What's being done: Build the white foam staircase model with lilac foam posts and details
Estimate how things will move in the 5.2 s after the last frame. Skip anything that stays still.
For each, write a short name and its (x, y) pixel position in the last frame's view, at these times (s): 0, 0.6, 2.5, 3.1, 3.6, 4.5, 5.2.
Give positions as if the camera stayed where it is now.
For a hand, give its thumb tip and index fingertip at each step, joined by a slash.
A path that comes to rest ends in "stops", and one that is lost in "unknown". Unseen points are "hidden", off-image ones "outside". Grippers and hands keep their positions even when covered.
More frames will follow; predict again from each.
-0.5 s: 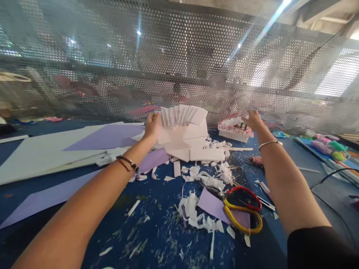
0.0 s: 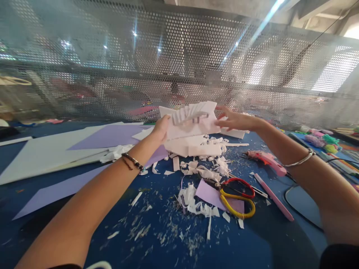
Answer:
white foam staircase model: (190, 121) (195, 118) (213, 117) (224, 139) (228, 149) (239, 148) (243, 144)
long lilac foam strip: (84, 179) (84, 179) (84, 179) (119, 166) (142, 138) (133, 145) (133, 145)
flat white foam offcuts: (190, 146) (190, 146) hidden (131, 133) stops
right hand: (216, 123)/(215, 110) (220, 132)/(216, 127) (234, 132)/(239, 137) (247, 157)/(254, 163) (248, 172)/(254, 175) (256, 174)/(259, 177) (258, 175)/(255, 174)

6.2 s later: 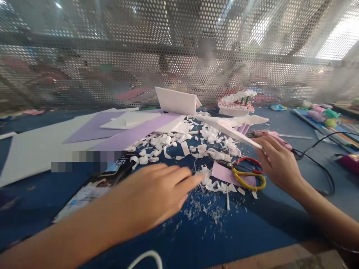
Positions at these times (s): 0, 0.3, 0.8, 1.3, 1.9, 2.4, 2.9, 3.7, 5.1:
white foam staircase model: (233, 128) (253, 122) (267, 114) (256, 120) (214, 178) (213, 179) (215, 181) (214, 183) (243, 153)
red and yellow handled scissors: (246, 173) (246, 173) (248, 171) (214, 161) (185, 136) stops
small lilac foam rectangle: (230, 176) (230, 176) (242, 181) (205, 166) (181, 143) (177, 142) stops
black and silver pen: (267, 169) (267, 169) (267, 169) (267, 169) (267, 169) (255, 161) (255, 150) hidden hidden
clump of white paper scraps: (208, 180) (208, 180) (208, 180) (208, 180) hidden hidden hidden hidden (189, 173)
left hand: (182, 202)/(194, 183) (231, 181)/(240, 161) (242, 179)/(236, 170) (200, 157)/(201, 158) (176, 135)/(176, 135) (195, 185)/(193, 155) (194, 195)/(193, 162) (195, 190)/(194, 160) (191, 182)/(193, 178)
right hand: (259, 150)/(251, 143) (272, 150)/(266, 147) (280, 148)/(277, 154) (274, 150)/(269, 149) (247, 176)/(239, 173) (254, 165)/(251, 160) (267, 157)/(261, 155) (221, 127)/(218, 126) (260, 144)/(246, 133)

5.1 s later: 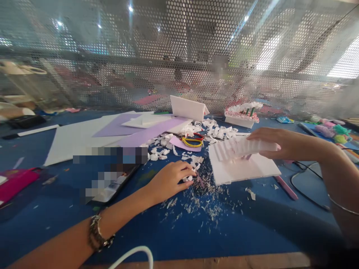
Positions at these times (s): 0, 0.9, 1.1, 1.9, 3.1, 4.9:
white foam staircase model: (242, 158) (232, 165) (231, 166) (220, 175) stops
clump of white paper scraps: (192, 172) (193, 167) (188, 162) (186, 160) (180, 161) (180, 161)
left hand: (193, 181)/(196, 178) (191, 175)/(192, 178) (184, 166)/(185, 168) (183, 164)/(182, 167) (186, 171)/(183, 177) unknown
right hand: (259, 152)/(247, 141) (245, 159)/(235, 148) (246, 160)/(235, 149) (238, 167)/(226, 155) (244, 160)/(230, 141) unknown

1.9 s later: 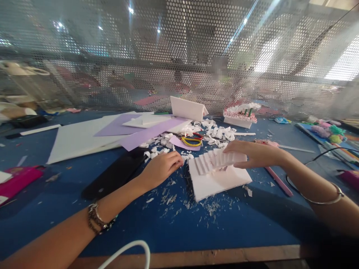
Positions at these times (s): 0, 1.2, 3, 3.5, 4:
left hand: (183, 162)/(182, 165) (186, 169)/(182, 174) unknown
right hand: (235, 164)/(224, 153) (241, 158)/(227, 139) unknown

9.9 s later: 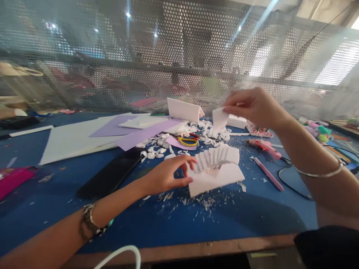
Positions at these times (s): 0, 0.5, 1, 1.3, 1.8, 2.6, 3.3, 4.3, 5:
small white tissue sheet: (220, 119) (209, 181) (200, 163) (197, 167) (191, 193) (202, 186) (205, 205) (203, 203) (198, 205)
left hand: (194, 180)/(196, 166) (215, 189)/(217, 185) (193, 163)/(208, 175) (195, 175)/(196, 188) (186, 194)/(178, 196) (176, 197)/(177, 198) (199, 222)/(196, 218) (196, 212)/(193, 214) (195, 223)/(197, 212)
right hand: (222, 111)/(220, 114) (221, 171)/(219, 163) (213, 160)/(209, 157) (201, 174)/(203, 162) (185, 222)/(186, 184) (220, 168)/(214, 169) (208, 226)/(204, 214) (202, 212)/(205, 213) (200, 213)/(202, 214)

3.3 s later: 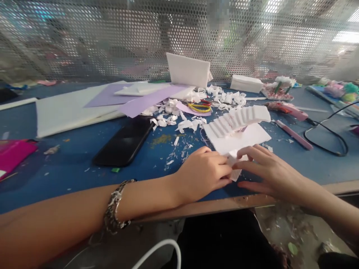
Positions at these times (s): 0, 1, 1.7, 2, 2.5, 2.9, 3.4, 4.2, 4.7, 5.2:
small white tissue sheet: (234, 164) (232, 164) (227, 166) (233, 160) (236, 159) (235, 158) (235, 160) (233, 140) (228, 142) (229, 145)
left hand: (231, 179)/(226, 177) (226, 172)/(223, 173) (227, 181)/(225, 172) (229, 175)/(229, 177) (231, 174)/(229, 176) (231, 173)/(228, 174) (230, 177)/(231, 174) (238, 137)/(228, 142) (228, 132)/(223, 136) (231, 133)/(226, 135)
right hand: (241, 183)/(234, 173) (232, 171)/(234, 172) (232, 172)/(232, 173) (240, 175)/(238, 176) (236, 177)/(235, 178) (236, 175)/(238, 178) (238, 180)/(235, 181) (236, 135)/(229, 126) (232, 139)/(229, 137) (236, 143)/(230, 146)

